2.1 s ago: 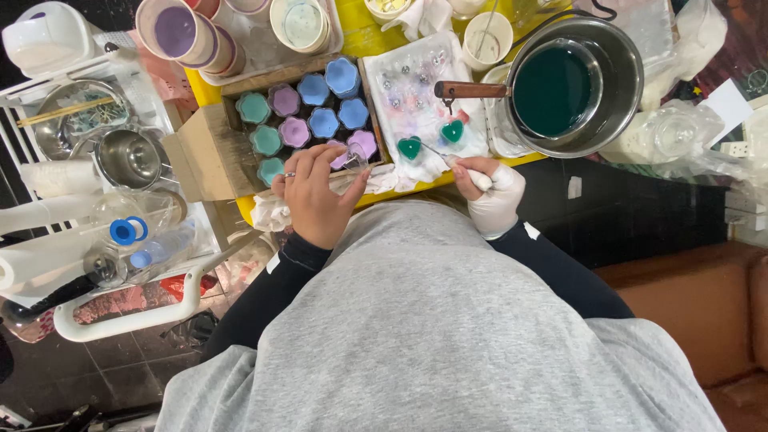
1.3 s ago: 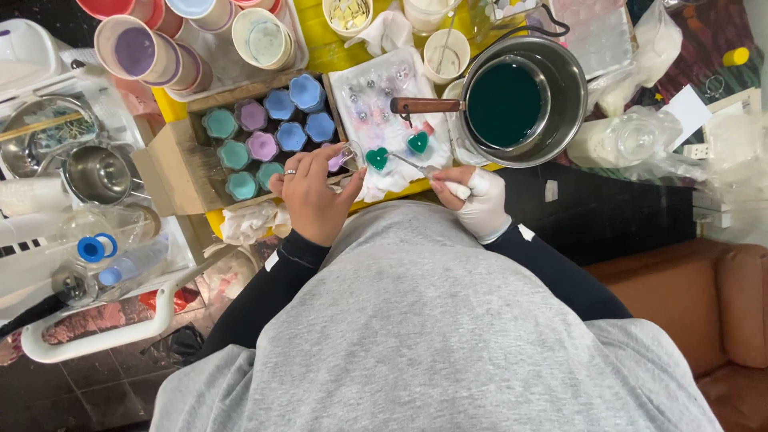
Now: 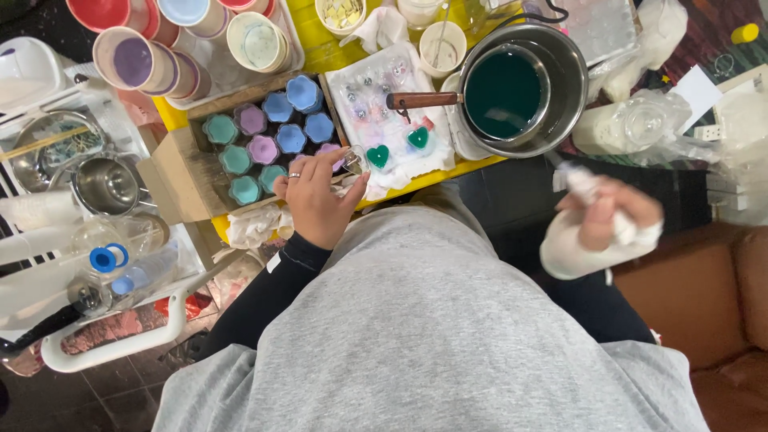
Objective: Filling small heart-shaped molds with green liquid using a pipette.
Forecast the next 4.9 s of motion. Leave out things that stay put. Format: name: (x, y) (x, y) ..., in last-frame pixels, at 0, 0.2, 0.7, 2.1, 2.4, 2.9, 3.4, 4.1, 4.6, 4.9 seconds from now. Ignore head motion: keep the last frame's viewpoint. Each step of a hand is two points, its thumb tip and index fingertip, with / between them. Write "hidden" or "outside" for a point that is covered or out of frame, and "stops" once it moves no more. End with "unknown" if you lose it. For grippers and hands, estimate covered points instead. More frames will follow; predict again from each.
metal spoon with wrapped handle: (582, 187) (587, 116) (543, 102) (550, 91) stops
right hand: (603, 198)/(614, 191) (608, 132)/(623, 134) (551, 112)/(574, 105) (453, 173)/(459, 163) (429, 158)/(424, 136) (423, 139)/(424, 116) (432, 163)/(432, 156) (424, 147)/(422, 118) (430, 140)/(426, 119) (419, 148)/(419, 122)

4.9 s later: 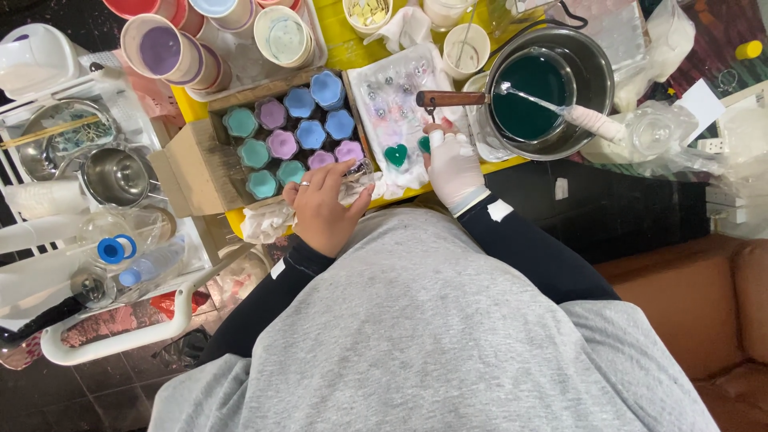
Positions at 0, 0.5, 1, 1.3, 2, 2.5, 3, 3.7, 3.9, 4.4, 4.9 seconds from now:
metal spoon with wrapped handle: (563, 112) (563, 112) (563, 112) (563, 112) (563, 112) (563, 112) (563, 112) (469, 172) (479, 159) (459, 152) (471, 119)
clear heart-shaped mold: (360, 170) (360, 170) (360, 170) (357, 171) (357, 172) (357, 173) (355, 179) (344, 216) (344, 220) (359, 212) (373, 207)
green-filled heart-shaped mold: (426, 144) (426, 145) (423, 145) (419, 148) (412, 154) (351, 240) stops
left hand: (370, 188)/(352, 163) (371, 187)/(352, 162) (370, 187)/(351, 164) (368, 188)/(349, 164) (367, 189)/(350, 165) (364, 189)/(349, 161) (370, 193)/(355, 160) (361, 221)/(336, 193) (362, 224)/(335, 199) (375, 225)/(346, 196) (391, 216)/(357, 190)
right hand: (426, 156)/(428, 131) (426, 155)/(427, 131) (423, 157)/(427, 131) (420, 158)/(424, 134) (413, 165)/(417, 140) (428, 169)/(438, 154) (565, 164)/(592, 151) (503, 200)/(522, 162) (508, 177)/(508, 154) (474, 164)/(484, 148) (498, 113)/(503, 105)

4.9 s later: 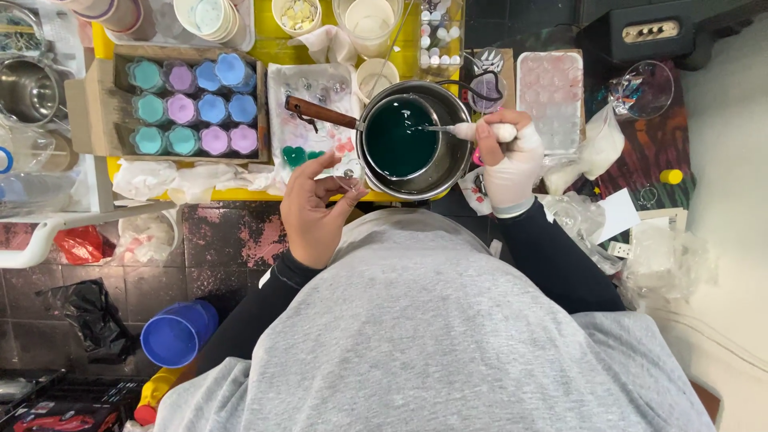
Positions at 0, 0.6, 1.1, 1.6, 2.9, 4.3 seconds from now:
metal spoon with wrapped handle: (456, 130) (502, 133) (564, 152) (621, 166) (653, 187) (610, 158)
clear heart-shaped mold: (346, 176) (397, 163) (432, 156) (465, 152) (458, 143) (458, 151)
left hand: (359, 191)/(335, 155) (402, 182)/(384, 151) (434, 175)/(424, 141) (468, 170)/(457, 140) (461, 162)/(447, 132) (460, 171)/(449, 141)
right hand: (482, 128)/(487, 123) (529, 119)/(527, 118) (578, 143)/(583, 146) (615, 152)/(621, 153) (570, 198)/(588, 208) (611, 152)/(614, 153)

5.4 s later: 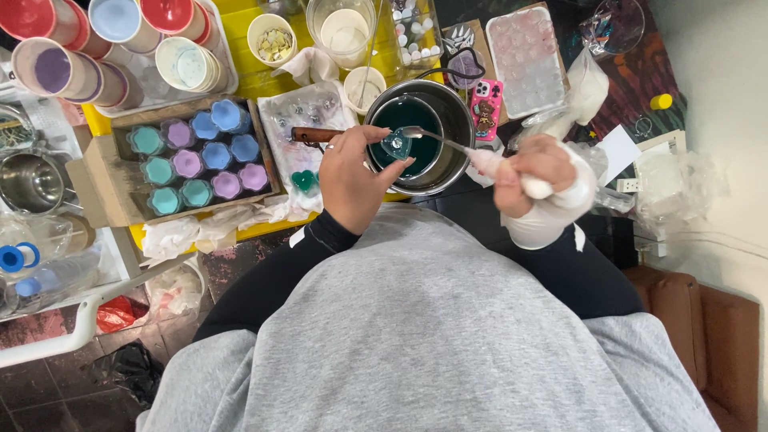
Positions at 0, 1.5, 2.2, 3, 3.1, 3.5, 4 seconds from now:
metal spoon with wrapped handle: (474, 156) (484, 128) (461, 164) (499, 138) (486, 141) (452, 145) (470, 132)
clear heart-shaped mold: (396, 144) (398, 148) (400, 146) (390, 153) (389, 154) (369, 149) (378, 157)
left hand: (408, 160)/(382, 136) (404, 164)/(385, 140) (408, 163)/(386, 140) (400, 174)/(379, 143) (396, 178)/(381, 139) (375, 179)/(363, 130) (387, 177)/(367, 145)
right hand: (505, 161)/(521, 165) (531, 113)/(541, 107) (475, 173)/(490, 178) (543, 134)/(544, 131) (523, 135)/(529, 132) (475, 143)/(480, 140) (510, 116)/(513, 115)

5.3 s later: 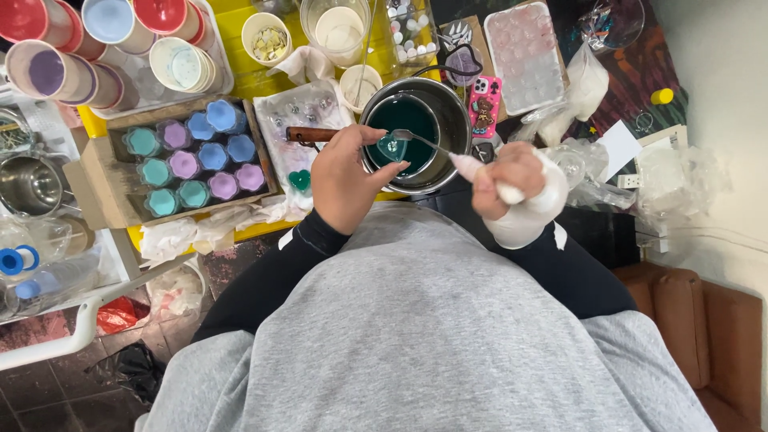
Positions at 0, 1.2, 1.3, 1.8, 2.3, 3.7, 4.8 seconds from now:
metal spoon with wrapped handle: (457, 160) (476, 121) (481, 125) (470, 150) (470, 152) (471, 134) (486, 129)
right hand: (480, 170)/(493, 174) (523, 105)/(530, 105) (531, 108)/(537, 104) (502, 152)/(512, 158) (504, 158)/(513, 163) (518, 123)/(523, 119) (529, 127)/(536, 121)

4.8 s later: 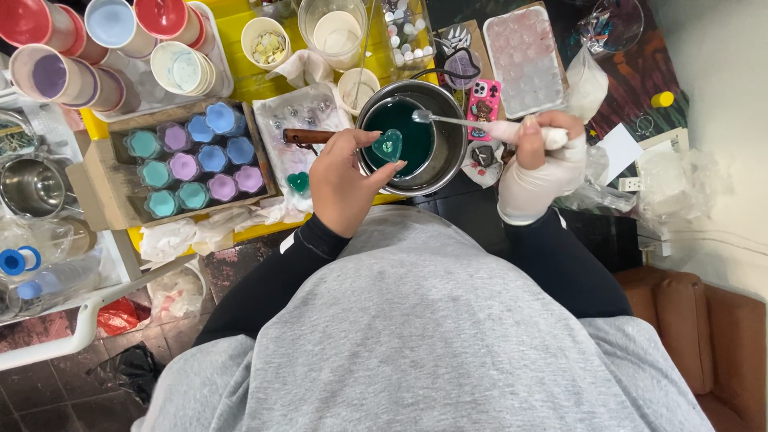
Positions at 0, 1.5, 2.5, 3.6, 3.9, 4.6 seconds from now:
metal spoon with wrapped handle: (487, 127) (473, 150) (489, 125) (481, 134) (479, 148) (469, 168)
right hand: (531, 125)/(538, 120) (505, 154)/(515, 154) (530, 118)/(538, 114) (532, 121)/(536, 118) (521, 141)/(526, 138) (491, 181)/(509, 182)

